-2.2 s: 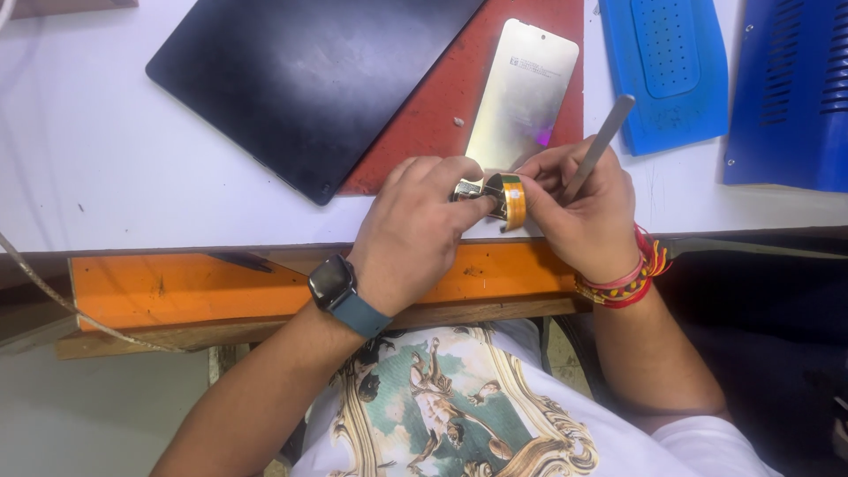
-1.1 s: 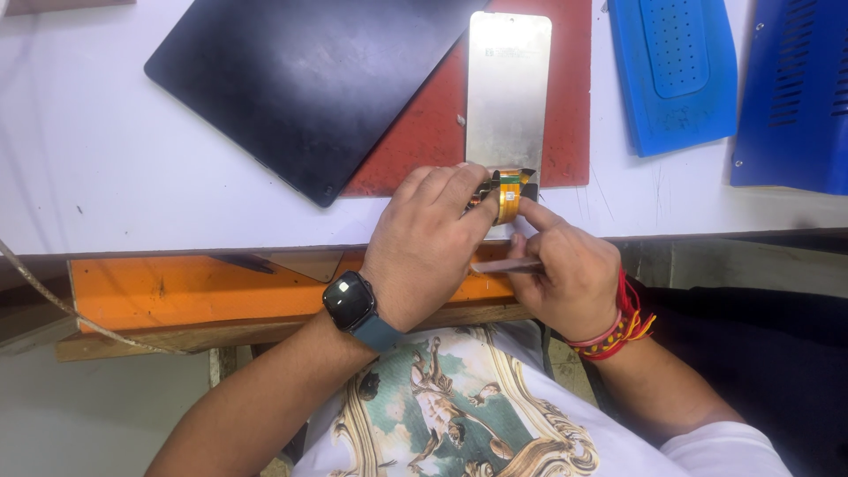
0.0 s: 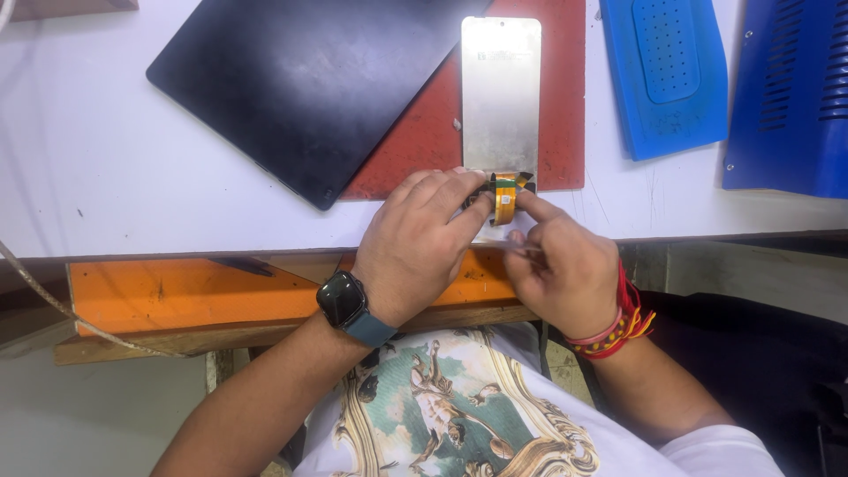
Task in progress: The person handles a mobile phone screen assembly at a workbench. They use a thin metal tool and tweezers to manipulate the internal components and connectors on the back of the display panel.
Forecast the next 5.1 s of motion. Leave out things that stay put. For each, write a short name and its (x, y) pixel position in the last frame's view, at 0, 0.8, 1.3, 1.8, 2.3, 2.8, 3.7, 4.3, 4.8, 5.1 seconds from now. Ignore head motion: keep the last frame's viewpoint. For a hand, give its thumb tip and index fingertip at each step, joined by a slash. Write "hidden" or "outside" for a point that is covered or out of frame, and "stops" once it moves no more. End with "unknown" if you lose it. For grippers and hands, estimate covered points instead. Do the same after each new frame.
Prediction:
metal tweezers: (523, 248) (519, 246) (517, 249) (512, 237) (579, 208) (552, 189) (521, 180) (533, 184) (536, 181) (552, 141)
left hand: (469, 220)/(485, 195) (466, 222)/(482, 190) (476, 224)/(491, 192) (474, 228)/(491, 187) (478, 221)/(494, 159) (480, 220)/(493, 154) (476, 215)/(483, 172) (479, 214)/(489, 169) (477, 210)/(491, 140) (476, 210)/(497, 141)
right hand: (513, 233)/(538, 244) (512, 244)/(533, 244) (516, 244)/(538, 249) (517, 241)/(533, 236) (535, 209)/(540, 191) (526, 192)/(539, 167) (522, 195)/(519, 162) (537, 204)/(526, 154) (540, 200)/(530, 158) (539, 169)/(538, 172)

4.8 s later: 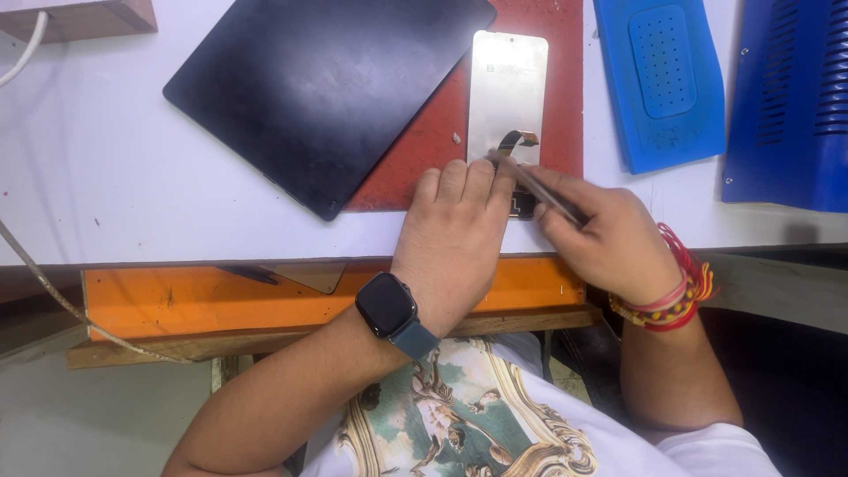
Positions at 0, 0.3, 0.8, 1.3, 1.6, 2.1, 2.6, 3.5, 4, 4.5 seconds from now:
phone display panel with silver back and flex cable: (505, 126) (506, 123) (503, 123) (506, 125) (511, 127) (503, 148) (478, 163) (470, 166) (499, 137) hidden
metal tweezers: (541, 193) (556, 155) (553, 177) (619, 149) (686, 121) (742, 171) (668, 238) (645, 198) (683, 189) (681, 184)
left hand: (484, 222)/(499, 155) (483, 222)/(504, 155) (488, 217)/(496, 163) (498, 201)/(496, 172) (522, 206)/(509, 176) (495, 236)/(495, 195) (461, 225)/(481, 176) (488, 202)/(495, 162) (472, 151)/(479, 150) unknown
right hand: (545, 212)/(535, 171) (544, 182)/(542, 185) (540, 195)/(553, 207) (606, 173)/(623, 159) (684, 146)/(663, 161) (731, 208)/(702, 210) (620, 216)/(650, 221) (606, 166)/(637, 174) (666, 154)/(684, 166) (667, 146)/(682, 162)

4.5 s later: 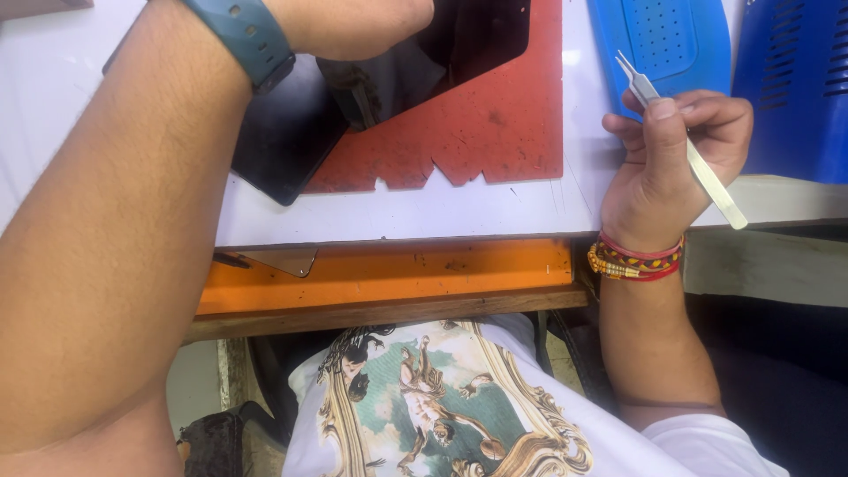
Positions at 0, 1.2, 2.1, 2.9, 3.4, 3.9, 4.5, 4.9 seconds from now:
phone display panel with silver back and flex cable: hidden (442, 125) (413, 124) (437, 167) (439, 173) stops
metal tweezers: (682, 142) (688, 155) (676, 167) (653, 210) (621, 225) (616, 222) (602, 224) (595, 224)
right hand: (665, 101)/(683, 118) (676, 115)/(693, 126) (662, 127)/(677, 139) (616, 169)/(657, 179) (577, 180)/(612, 197) (572, 178)/(605, 198) (562, 180)/(594, 202) (558, 180)/(584, 204)

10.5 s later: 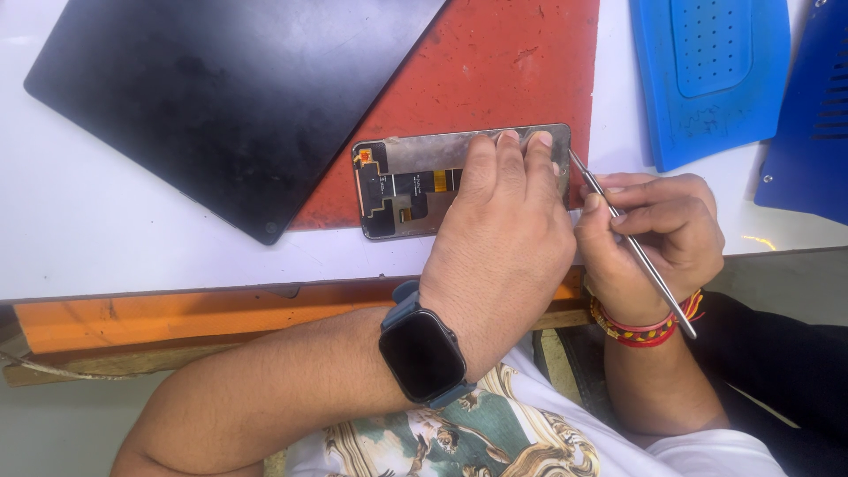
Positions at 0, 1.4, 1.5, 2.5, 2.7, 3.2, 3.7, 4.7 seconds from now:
right hand: (591, 190)/(623, 221) (593, 181)/(627, 216) (594, 181)/(627, 217) (598, 184)/(636, 209) (595, 179)/(633, 205) (596, 177)/(633, 210) (590, 180)/(622, 213) (595, 178)/(629, 213)

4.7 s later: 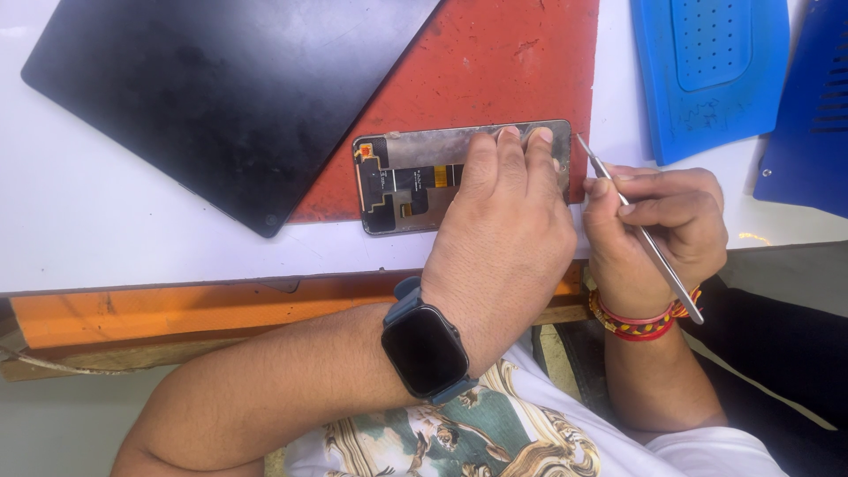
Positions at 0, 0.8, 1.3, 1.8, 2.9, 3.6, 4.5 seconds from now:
metal tweezers: (640, 229) (641, 240) (646, 263) (663, 254) (736, 287) (686, 213) (677, 212)
left hand: (543, 220)/(534, 165) (530, 220)/(540, 154) (520, 222)/(534, 160) (523, 225)/(537, 163) (525, 226)/(539, 162) stops
right hand: (598, 176)/(632, 212) (601, 195)/(631, 220) (599, 227)/(626, 223) (614, 222)/(636, 215) (704, 257)/(690, 228) (610, 165)/(655, 156) (598, 165)/(622, 167)

